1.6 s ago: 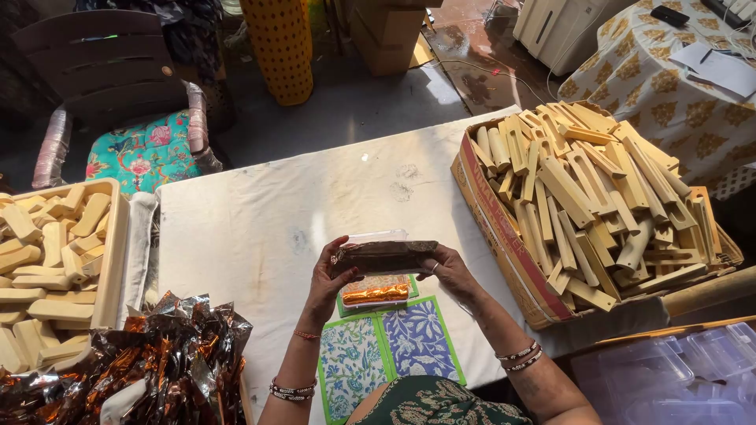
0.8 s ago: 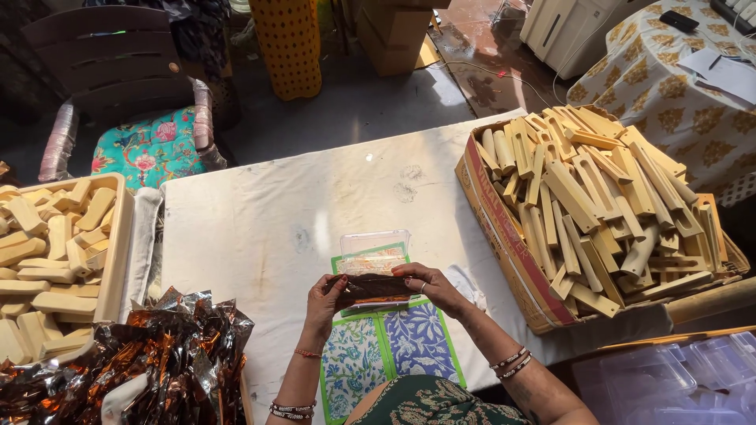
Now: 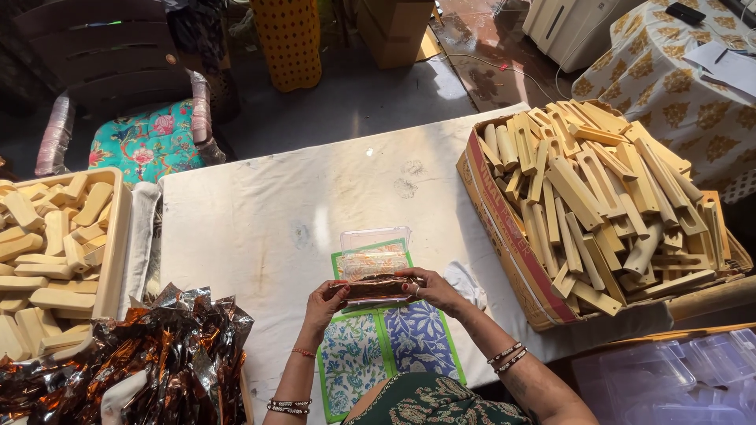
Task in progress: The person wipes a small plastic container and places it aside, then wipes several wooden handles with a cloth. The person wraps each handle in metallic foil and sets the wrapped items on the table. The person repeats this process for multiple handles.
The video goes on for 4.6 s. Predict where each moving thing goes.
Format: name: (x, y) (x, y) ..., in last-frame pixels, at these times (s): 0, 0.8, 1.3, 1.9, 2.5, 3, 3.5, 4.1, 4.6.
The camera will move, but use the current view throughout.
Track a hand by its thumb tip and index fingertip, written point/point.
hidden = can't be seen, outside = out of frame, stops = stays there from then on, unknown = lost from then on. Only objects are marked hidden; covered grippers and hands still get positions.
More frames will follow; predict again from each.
clear plastic container with hinged lid: (374, 283) (374, 283) (374, 283) (373, 279) (372, 276) (373, 278) (364, 248) (356, 239) (383, 253)
copper foil-wrapped handle: (374, 288) (377, 280) (371, 278) (373, 276) (373, 276) (373, 275) (365, 244) (356, 234) hidden
small white wiping cloth: (467, 287) (467, 287) (467, 287) (467, 287) (467, 287) (467, 287) (467, 287) (458, 257) (376, 243)
left hand: (347, 287)/(348, 285) (339, 293)/(331, 288) (339, 298)/(334, 295) (334, 269)/(325, 260) (347, 285)/(335, 273) (348, 291)/(343, 289) (348, 258)/(346, 258) (345, 260)/(338, 251) (365, 274)/(358, 253)
right hand: (404, 286)/(394, 275) (401, 274)/(400, 273) (394, 270)/(399, 264) (402, 253)/(411, 246) (401, 268)/(408, 256) (405, 278)/(404, 283) (418, 253)/(419, 250) (460, 236)/(455, 247) (357, 244)/(346, 223)

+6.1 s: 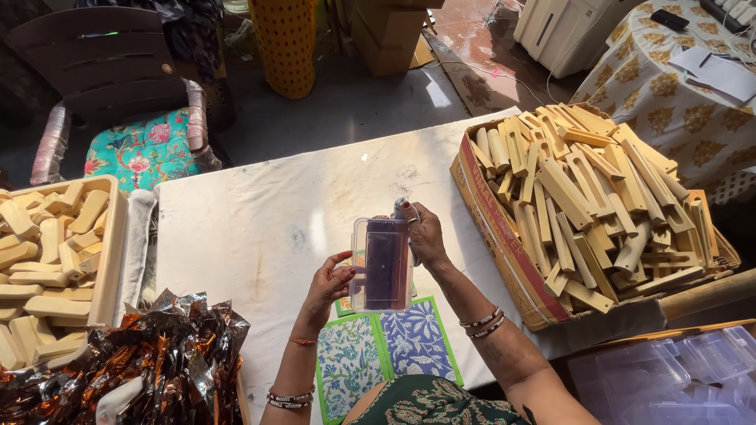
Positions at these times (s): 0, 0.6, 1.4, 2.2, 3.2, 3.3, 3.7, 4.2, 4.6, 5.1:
clear plastic container with hinged lid: (382, 264) (359, 259) (356, 263) (371, 294) (369, 270) (370, 270) (382, 251) (368, 252) (366, 265) (375, 258)
copper foil-wrapped handle: (380, 266) (370, 264) (357, 263) (373, 301) (372, 274) (371, 274) (373, 265) (375, 253) (368, 270) (381, 260)
small white wiping cloth: (404, 210) (353, 230) (371, 222) (363, 240) (385, 221) (390, 230) (347, 261) (346, 270) (383, 215) (405, 213)
left hand: (354, 270)/(352, 254) (349, 249)/(353, 244) (332, 253)/(339, 249) (344, 276)/(344, 266) (336, 255)/(342, 258) (338, 254)/(346, 257) (332, 253)/(341, 256) (324, 251)/(334, 250) (326, 255)/(336, 253) (356, 275)/(347, 256)
right hand: (406, 208)/(397, 220) (354, 252)/(355, 218) (372, 241)/(374, 219) (386, 234)/(392, 245) (397, 217)/(394, 211) (388, 227)/(383, 224) (353, 271)/(346, 245) (353, 288)/(351, 265) (388, 218)/(387, 213) (406, 217)/(398, 213)

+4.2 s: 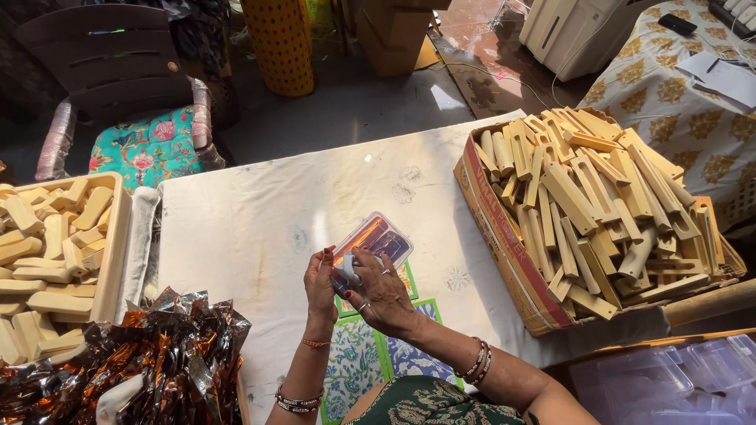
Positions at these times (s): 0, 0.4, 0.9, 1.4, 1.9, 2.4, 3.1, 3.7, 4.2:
clear plastic container with hinged lid: (370, 253) (367, 266) (376, 259) (334, 246) (345, 249) (381, 243) (377, 154) (374, 147) (374, 154)
copper foil-wrapped handle: (377, 254) (370, 270) (382, 260) (341, 240) (349, 242) (381, 237) (377, 149) (374, 143) (370, 148)
small white wiping cloth: (347, 270) (385, 216) (407, 213) (400, 237) (436, 296) stops
left hand: (326, 251)/(336, 250) (328, 254)/(338, 253) (357, 275)/(349, 256) (331, 257)/(324, 249) (344, 260)/(335, 256) (361, 289)/(348, 272) (369, 300)/(359, 274) (360, 297)/(361, 282) (369, 306)/(358, 281)
right hand: (354, 288)/(353, 265) (391, 219)/(389, 214) (408, 218)/(400, 214) (401, 248)/(399, 242) (382, 269)/(380, 273) (406, 243)/(402, 244) (398, 151)/(396, 156) (398, 143)/(395, 147) (399, 170)/(404, 166)

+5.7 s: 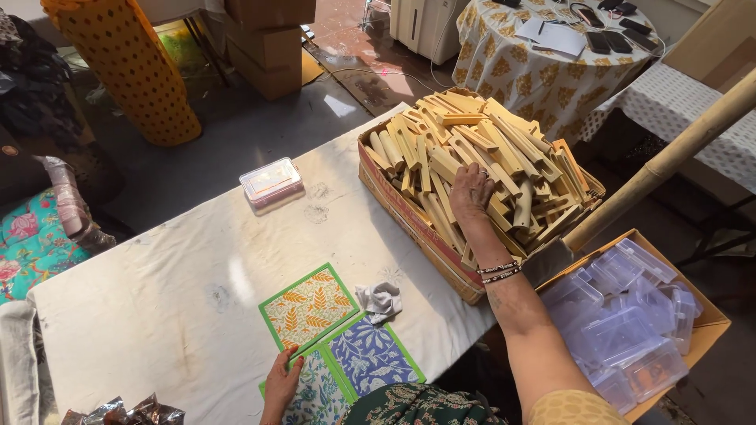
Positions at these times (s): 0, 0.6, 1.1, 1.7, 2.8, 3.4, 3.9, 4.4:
small white wiping cloth: (379, 301) (379, 301) (379, 301) (379, 301) (341, 277) (321, 251) (296, 298) (305, 296)
slotted wooden handle: (455, 174) (349, 327) (316, 313) (280, 328) (287, 291) (314, 301) (311, 276) (311, 287)
slotted wooden handle: hidden hidden (430, 176) (385, 202) (309, 318) stops
left hand: (303, 357)/(297, 348) (357, 339)/(347, 307) (320, 329)/(321, 324) (300, 346)/(277, 335) (280, 303)/(298, 308) (317, 311)/(324, 321) (305, 302)/(312, 311) (304, 309)/(316, 297)
right hand: (456, 186)/(464, 173) (362, 320)/(356, 318) (422, 187)/(433, 172) (400, 221)/(404, 213) (348, 281)/(336, 273) (307, 246)/(316, 258) (285, 308)/(284, 303) (293, 298)/(294, 291)

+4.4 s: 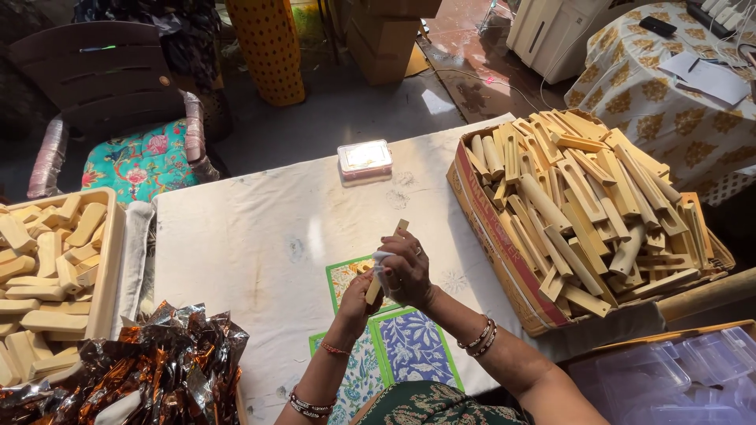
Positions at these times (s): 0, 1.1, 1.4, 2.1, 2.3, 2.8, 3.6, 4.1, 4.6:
small white wiping cloth: (383, 267) (402, 213) (380, 252) (405, 253) (367, 293) (394, 266) (403, 276) (400, 288) (403, 237)
slotted wooden handle: (386, 261) (379, 264) (376, 249) (347, 281) (380, 277) (367, 266) (351, 295) (345, 303) (315, 334)
slotted wooden handle: (387, 287) (387, 287) (387, 287) (387, 287) (387, 287) (387, 287) (387, 287) (377, 283) (381, 267)
left hand: (374, 279)/(388, 271) (365, 266)/(382, 279) (379, 275)/(381, 270) (345, 292)/(337, 293) (380, 301)/(373, 298) (378, 286)/(362, 274) (343, 311)/(340, 296) (350, 313)/(329, 283) (388, 282)/(376, 263)
right hand: (384, 263)/(382, 258) (407, 194)/(402, 211) (380, 238)/(376, 240) (402, 267)/(401, 259) (363, 282)/(370, 274) (403, 243)/(385, 249) (401, 286)/(402, 286) (398, 296)/(404, 285) (393, 245)/(391, 243)

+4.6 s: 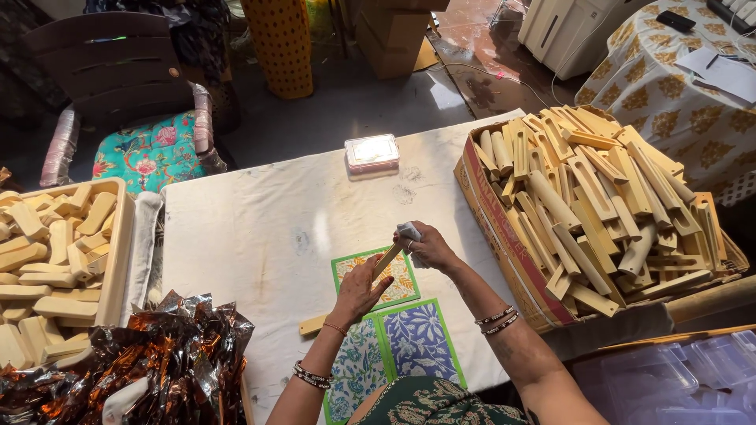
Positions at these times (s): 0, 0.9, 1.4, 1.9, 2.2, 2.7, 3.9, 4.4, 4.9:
small white wiping cloth: (408, 233) (413, 208) (377, 263) (399, 243) (373, 275) (400, 254) (417, 280) (416, 293) (350, 281)
slotted wooden handle: (318, 323) (318, 323) (318, 323) (318, 323) (318, 323) (318, 323) (318, 323) (334, 301) (369, 308)
slotted wooden handle: (385, 261) (385, 255) (375, 263) (367, 270) (397, 268) (372, 248) (368, 274) stops
left hand: (392, 277)/(380, 258) (368, 261)/(384, 264) (361, 268)/(358, 229) (352, 285)/(347, 282) (378, 287)/(370, 290) (379, 278)/(362, 270) (365, 292)/(357, 276) (340, 318)/(330, 312) (373, 276)/(387, 290)
right hand: (397, 240)/(395, 239) (413, 194)/(407, 206) (366, 277)/(377, 265) (386, 259)/(400, 250) (361, 274)/(377, 267) (409, 235)/(393, 245) (416, 289)/(428, 279) (435, 297)/(428, 288) (370, 275)/(365, 270)

